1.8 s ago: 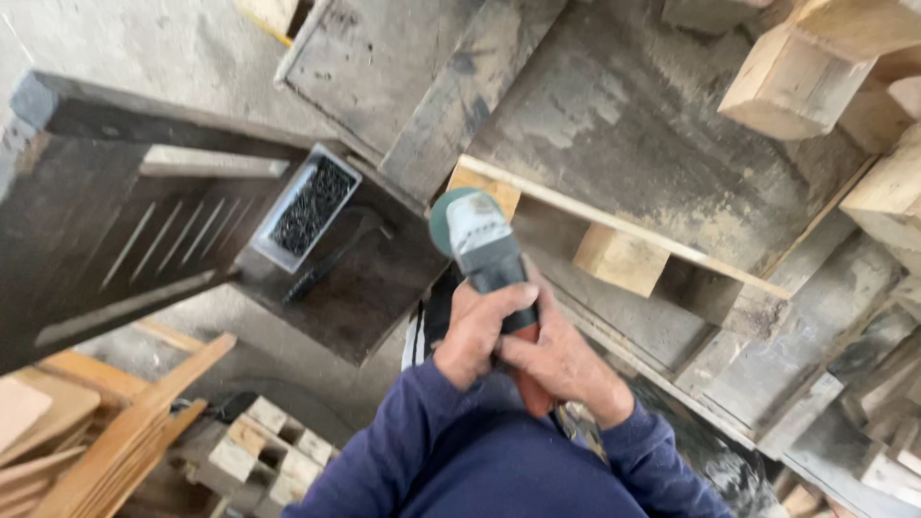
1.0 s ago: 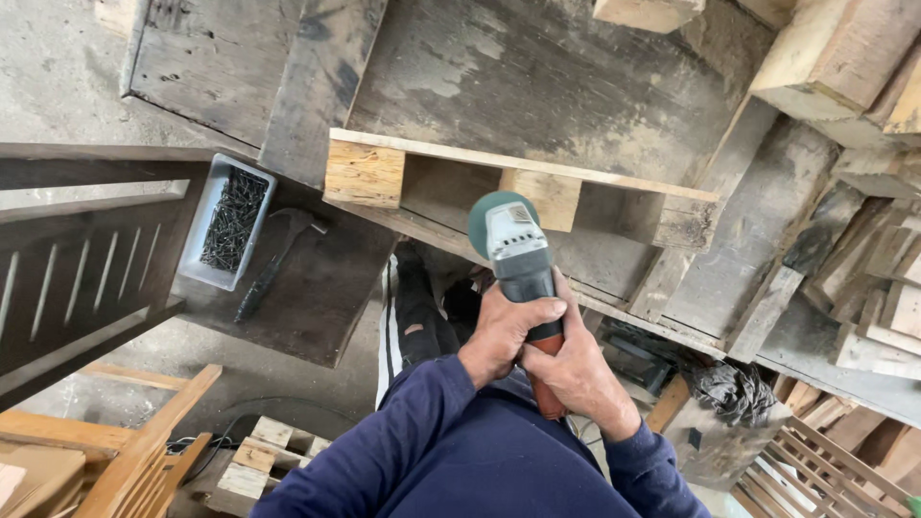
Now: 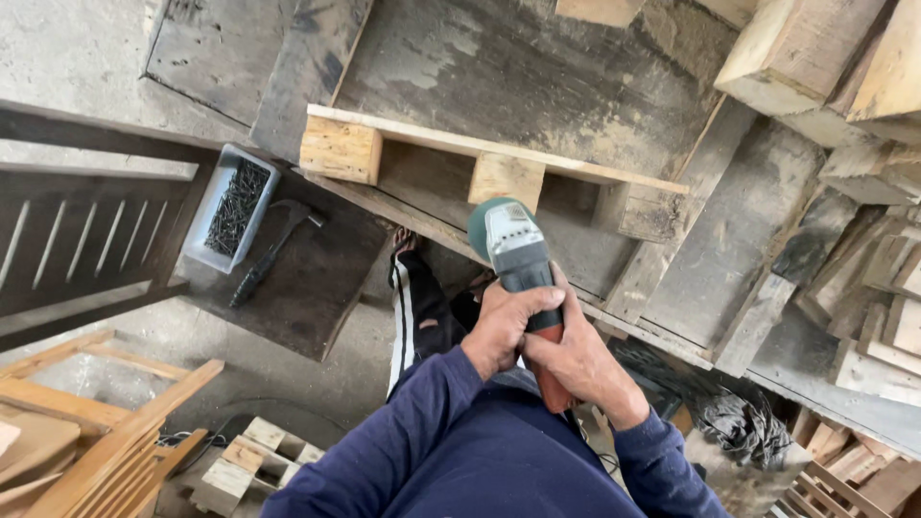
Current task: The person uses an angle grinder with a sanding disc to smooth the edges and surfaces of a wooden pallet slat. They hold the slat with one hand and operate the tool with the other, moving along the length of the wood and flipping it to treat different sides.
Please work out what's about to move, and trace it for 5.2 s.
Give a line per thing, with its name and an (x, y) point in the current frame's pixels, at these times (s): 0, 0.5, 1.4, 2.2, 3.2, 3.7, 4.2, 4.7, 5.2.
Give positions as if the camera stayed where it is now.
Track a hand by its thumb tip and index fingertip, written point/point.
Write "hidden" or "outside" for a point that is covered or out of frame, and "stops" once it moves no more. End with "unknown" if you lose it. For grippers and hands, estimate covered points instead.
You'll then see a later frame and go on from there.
angle grinder with green sanding disc: (527, 282) (508, 249) (511, 242) (510, 231) (593, 229) (497, 225) (565, 243) (541, 267) (549, 259)
left hand: (551, 291)/(548, 278) (534, 267)/(534, 263) (532, 266)/(532, 263) (534, 247)/(538, 245) (615, 252)/(614, 249) (519, 235)/(522, 228) (589, 262)/(587, 257) (567, 286)/(565, 277) (572, 281)/(570, 277)
right hand: (521, 338)/(549, 255) (504, 309)/(536, 253) (486, 290)/(542, 235) (487, 274)/(537, 213) (574, 277)/(625, 225) (496, 278)/(528, 200) (551, 295)/(595, 231) (534, 325)/(571, 258) (537, 316)/(576, 260)

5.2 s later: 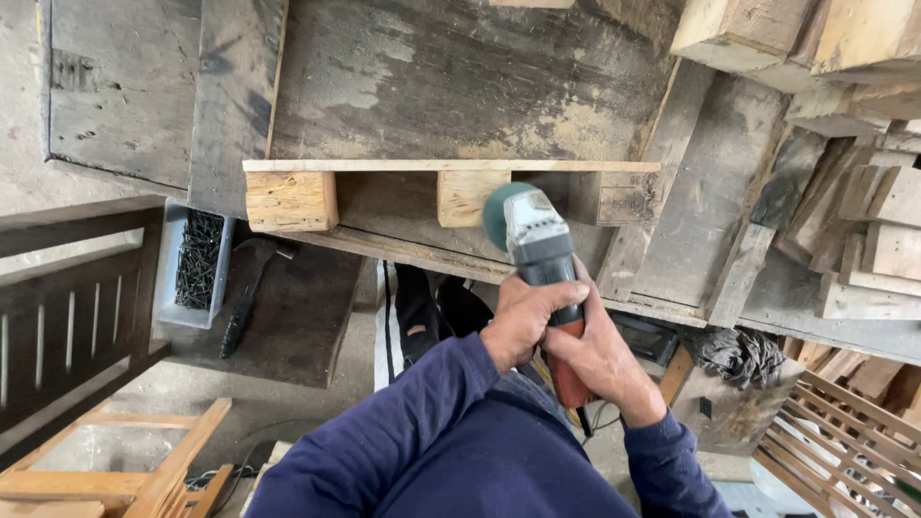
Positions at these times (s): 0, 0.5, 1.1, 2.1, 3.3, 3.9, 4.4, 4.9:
angle grinder with green sanding disc: (548, 272) (544, 249) (534, 274) (526, 265) (509, 306) (484, 297) (505, 308) (548, 308)
left hand: (578, 293)/(573, 284) (573, 266)/(569, 259) (568, 287)/(563, 273) (558, 278)/(557, 269) (538, 320)/(529, 293) (514, 314)/(509, 296) (533, 324)/(525, 301) (576, 326)/(567, 301)
right hand: (549, 339)/(576, 265) (549, 318)/(570, 235) (536, 342)/(556, 242) (531, 334)/(551, 246) (510, 367)/(531, 278) (496, 367)/(512, 279) (505, 368)/(530, 284) (541, 363)/(570, 284)

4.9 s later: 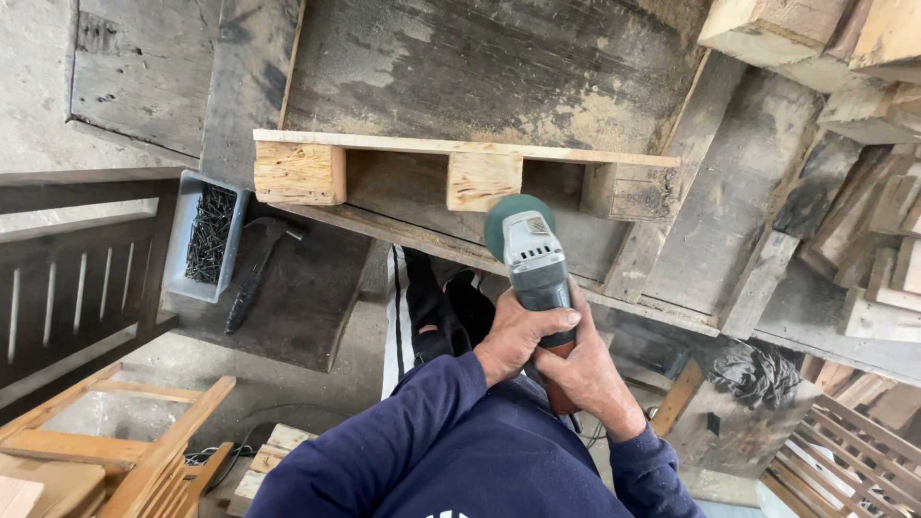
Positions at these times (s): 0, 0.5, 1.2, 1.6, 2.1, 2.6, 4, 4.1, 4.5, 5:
angle grinder with green sanding disc: (544, 296) (504, 298) (542, 276) (557, 226) (557, 229) (555, 211) (533, 197) (525, 198) (571, 242) (619, 257)
left hand: (571, 316)/(564, 291) (532, 317)/(527, 293) (567, 296)/(564, 285) (580, 247)/(578, 235) (579, 254)/(569, 236) (578, 238)/(571, 215) (546, 229)/(540, 206) (544, 231)/(535, 208) (592, 265)/(584, 250) (642, 286)/(634, 274)
right hand: (532, 350)/(568, 273) (501, 362)/(531, 275) (540, 345)/(572, 258) (556, 297)/(592, 214) (535, 280)/(587, 218) (519, 261)/(581, 209) (485, 236)/(563, 196) (482, 253)/(540, 207) (562, 300)/(602, 226) (612, 322)/(646, 255)

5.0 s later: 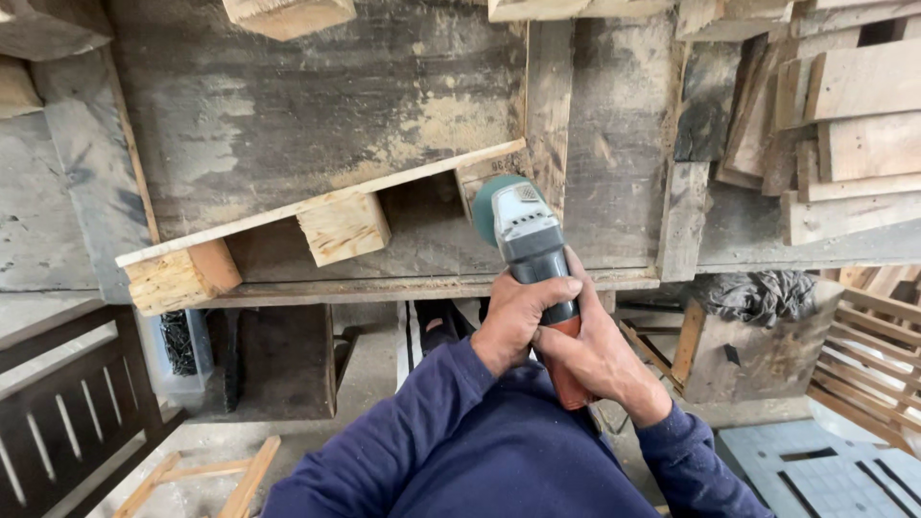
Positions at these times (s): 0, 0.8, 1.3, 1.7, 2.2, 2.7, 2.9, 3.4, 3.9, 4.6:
angle grinder with green sanding disc: (541, 265) (554, 260) (549, 252) (544, 255) (537, 277) (541, 248) (544, 269) (543, 237) (545, 272) (537, 276)
left hand: (571, 287)/(565, 274) (584, 279)/(578, 266) (582, 276)/(577, 264) (577, 276)/(571, 266) (572, 283)/(570, 269) (574, 279)/(573, 266) (574, 267)/(570, 245) (577, 263)/(574, 249) (574, 273)/(569, 256) (568, 277)/(564, 260)
right hand: (545, 337)/(569, 253) (551, 326)/(583, 245) (556, 321)/(586, 248) (551, 324)/(578, 247) (542, 328)/(569, 250) (549, 316)/(576, 246) (543, 311)/(570, 236) (555, 302)/(579, 230) (548, 312)/(569, 239) (543, 323)/(557, 238)

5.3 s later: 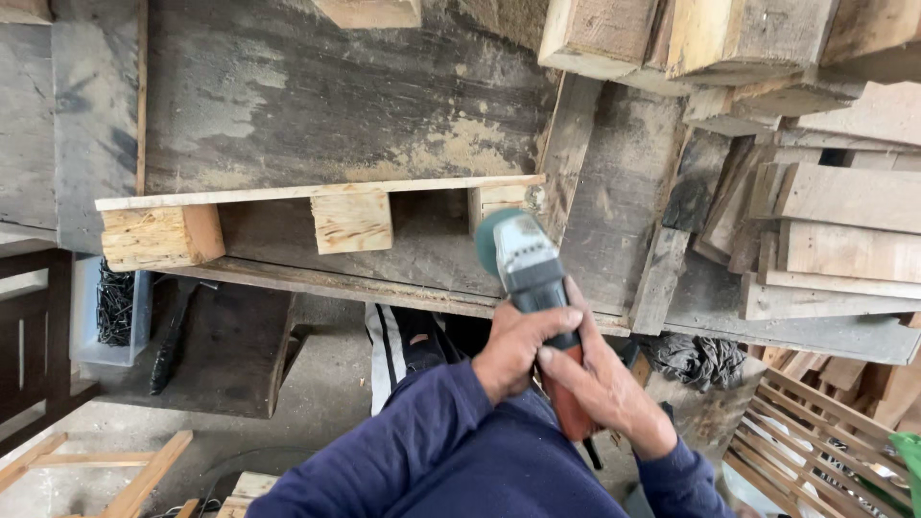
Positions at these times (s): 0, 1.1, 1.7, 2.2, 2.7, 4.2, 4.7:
angle grinder with green sanding disc: (540, 295) (543, 299) (540, 308) (535, 313) (533, 340) (566, 268) (566, 293)
left hand: (570, 303)/(567, 286) (572, 306)/(566, 287) (572, 318)/(567, 300) (566, 339)/(565, 322) (561, 351)/(554, 323) (595, 300)/(592, 295) (596, 300)/(590, 279)
right hand: (543, 341)/(571, 269) (548, 346)/(570, 272) (546, 360)/(568, 281) (541, 375)/(563, 298) (534, 386)/(558, 309) (571, 333)/(596, 267) (568, 332)/(595, 264)

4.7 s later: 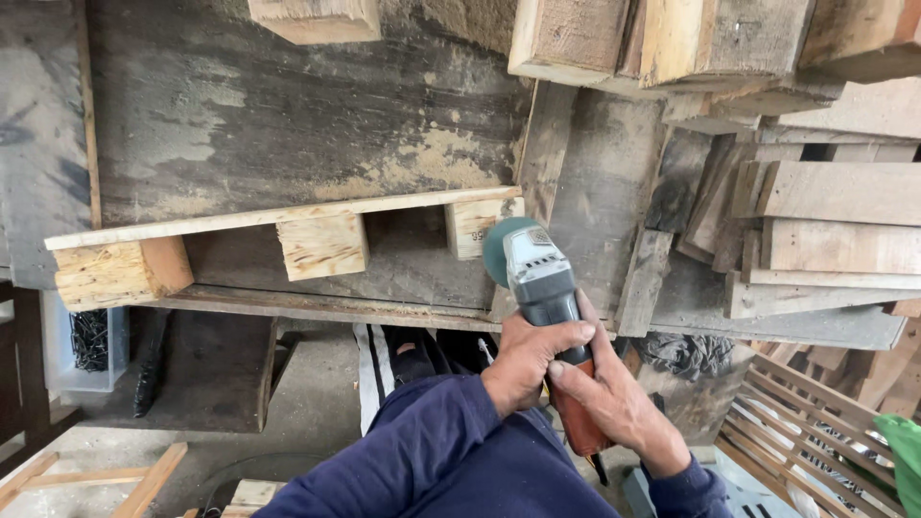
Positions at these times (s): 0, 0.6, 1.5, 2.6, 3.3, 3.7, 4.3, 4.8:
angle grinder with green sanding disc: (551, 307) (551, 282) (554, 278) (545, 317) (539, 312) (526, 294) (532, 320) (524, 311)
left hand: (581, 312)/(575, 289) (582, 308)/(578, 294) (577, 300)/(577, 287) (572, 326)/(563, 306) (568, 327)/(566, 310) (555, 331)/(552, 317) (560, 332)/(555, 315) (552, 331)/(547, 315)
right hand: (554, 348)/(579, 275) (554, 346)/(582, 275) (549, 331)/(588, 258) (540, 361)/(570, 289) (537, 364)/(565, 294) (533, 369)/(555, 296) stops

